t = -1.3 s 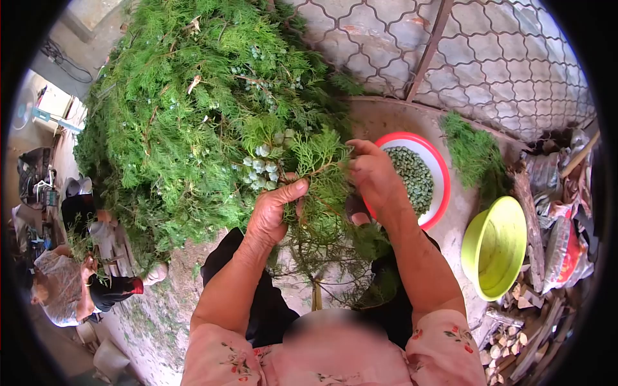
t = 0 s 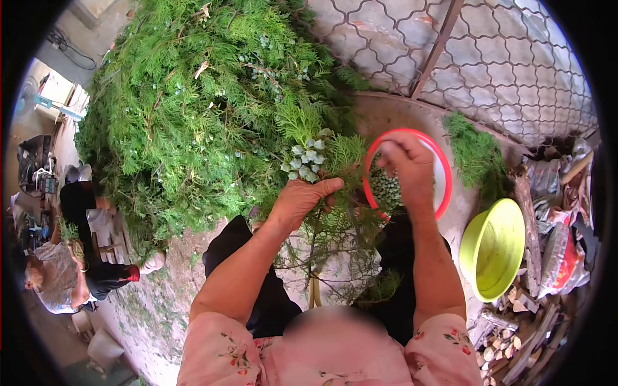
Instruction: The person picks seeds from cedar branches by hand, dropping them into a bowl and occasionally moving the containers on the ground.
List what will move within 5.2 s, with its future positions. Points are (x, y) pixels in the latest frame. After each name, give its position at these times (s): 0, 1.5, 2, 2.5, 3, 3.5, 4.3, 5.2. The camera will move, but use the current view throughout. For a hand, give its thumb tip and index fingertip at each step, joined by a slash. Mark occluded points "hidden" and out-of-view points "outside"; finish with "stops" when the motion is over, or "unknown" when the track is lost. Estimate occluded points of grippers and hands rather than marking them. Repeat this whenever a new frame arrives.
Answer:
green cedar branch: (321, 203) (314, 190) (316, 196) (314, 196) (312, 192) (311, 195) (325, 203) (310, 238)
left hand: (338, 182)/(329, 178) (314, 167)/(316, 167) (325, 169)/(326, 174) (314, 167)/(308, 172) (319, 162)/(316, 168) (326, 173)/(323, 170) (324, 182)/(322, 180) (314, 214)/(311, 203)
right hand: (386, 149)/(384, 143) (402, 144)/(404, 134) (323, 165)/(327, 158) (331, 166)/(328, 156) (338, 156)/(333, 143) (341, 152)/(339, 143) (323, 163)/(322, 158) (365, 174)/(357, 167)

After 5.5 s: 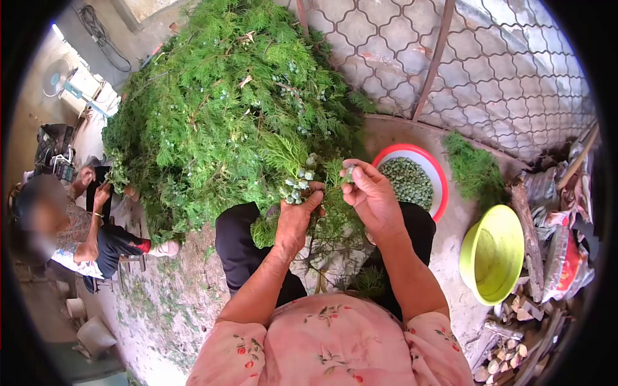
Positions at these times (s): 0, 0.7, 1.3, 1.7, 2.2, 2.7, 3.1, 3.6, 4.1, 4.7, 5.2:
green cedar branch: (322, 214) (316, 237) (336, 238) (347, 242) (336, 241) (344, 246) (342, 241) (342, 243) (338, 242) (345, 241) (348, 244)
left hand: (321, 193)/(321, 188) (321, 221)/(318, 217) (346, 221)/(343, 219) (360, 232)/(356, 227) (337, 227)/(337, 228) (339, 236)/(335, 238) (338, 229)/(340, 229) (343, 232)/(343, 232) (337, 226)/(336, 229) (341, 228)/(339, 234) (346, 226)/(339, 242)
right hand: (358, 168)/(349, 162) (373, 186)/(367, 179) (376, 207)/(375, 195) (357, 218)/(359, 207) (375, 203)/(371, 197) (354, 213)/(355, 201) (358, 217)/(355, 208) (362, 211)/(361, 208) (360, 215)/(358, 207) (384, 202)/(381, 199) (352, 222)/(359, 203)

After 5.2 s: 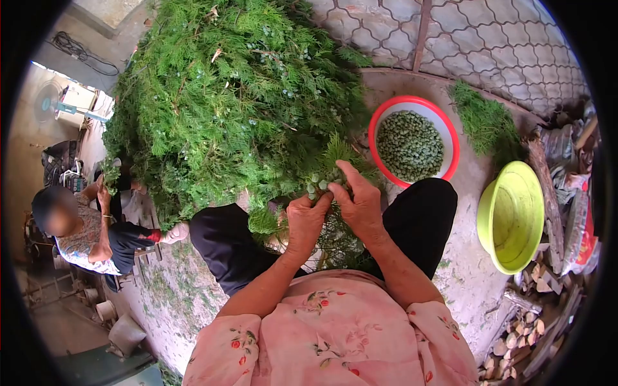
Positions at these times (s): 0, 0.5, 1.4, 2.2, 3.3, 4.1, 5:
left hand: (331, 192)/(325, 211) (335, 193)/(327, 211) (335, 190)/(336, 192) (333, 189)/(336, 192) (336, 195)/(338, 198) (339, 196)/(341, 198) (331, 193)/(333, 195)
right hand: (335, 186)/(342, 164) (345, 184)/(347, 172) (442, 128)/(438, 125) (347, 187)/(349, 175) (374, 165)/(370, 159) (355, 181)/(361, 173) (349, 182)/(347, 172)

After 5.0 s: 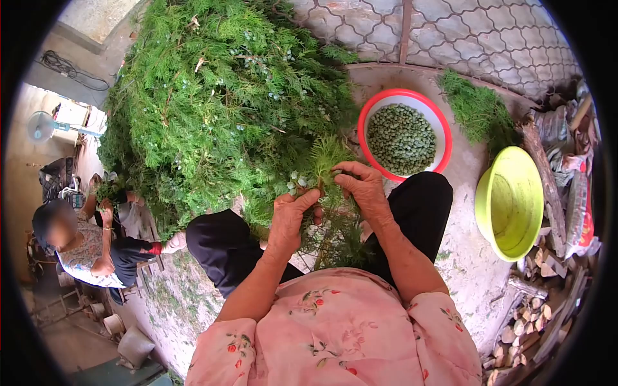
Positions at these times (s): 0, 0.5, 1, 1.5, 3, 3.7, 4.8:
right hand: (335, 181)/(333, 171) (353, 162)/(350, 159) (363, 156)/(361, 151) (334, 184)/(329, 182) (347, 189)/(345, 187) (422, 128)/(424, 124) (333, 199)/(334, 191)

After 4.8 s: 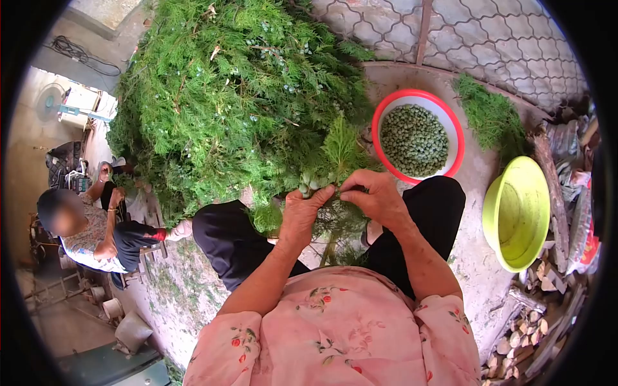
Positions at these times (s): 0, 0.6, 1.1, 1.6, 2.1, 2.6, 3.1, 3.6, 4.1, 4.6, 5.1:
left hand: (329, 188)/(328, 188) (337, 196)/(335, 189) (338, 189)/(335, 189) (338, 195)/(336, 190) (337, 197)/(335, 189) (331, 198)/(331, 189) (327, 198)/(330, 191) (325, 200)/(329, 199) (319, 193)/(323, 193) (329, 200)/(331, 200) (331, 206)/(334, 209)
right hand: (347, 197)/(348, 189) (346, 190)/(333, 174) (347, 176)/(346, 167) (370, 163)/(365, 158) (345, 188)/(345, 183) (344, 182)/(344, 170) (337, 192)/(335, 183) (332, 198)/(331, 193) (418, 127)/(418, 113) (328, 193)/(321, 178) (344, 173)/(341, 176)

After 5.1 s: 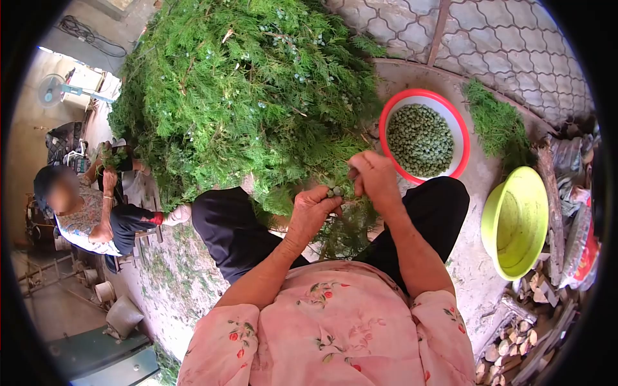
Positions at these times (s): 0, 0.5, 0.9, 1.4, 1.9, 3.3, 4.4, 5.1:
green cedar branch: (346, 205) (345, 206) (345, 206) (348, 201) (347, 197) (348, 199) (346, 194) (284, 148)
left hand: (339, 199)/(341, 202) (335, 198)/(335, 202) (340, 203)/(343, 205) (341, 199)/(342, 204) (334, 187)/(338, 190) (338, 189)/(345, 193) (334, 181)/(339, 184) (213, 126)/(226, 126)
right hand: (355, 166)/(351, 168) (338, 204)/(335, 182) (338, 196)/(337, 182) (344, 186)/(345, 181) (432, 127)/(428, 125) (352, 179)/(346, 170) (411, 140)/(406, 141) (403, 148)/(399, 144)

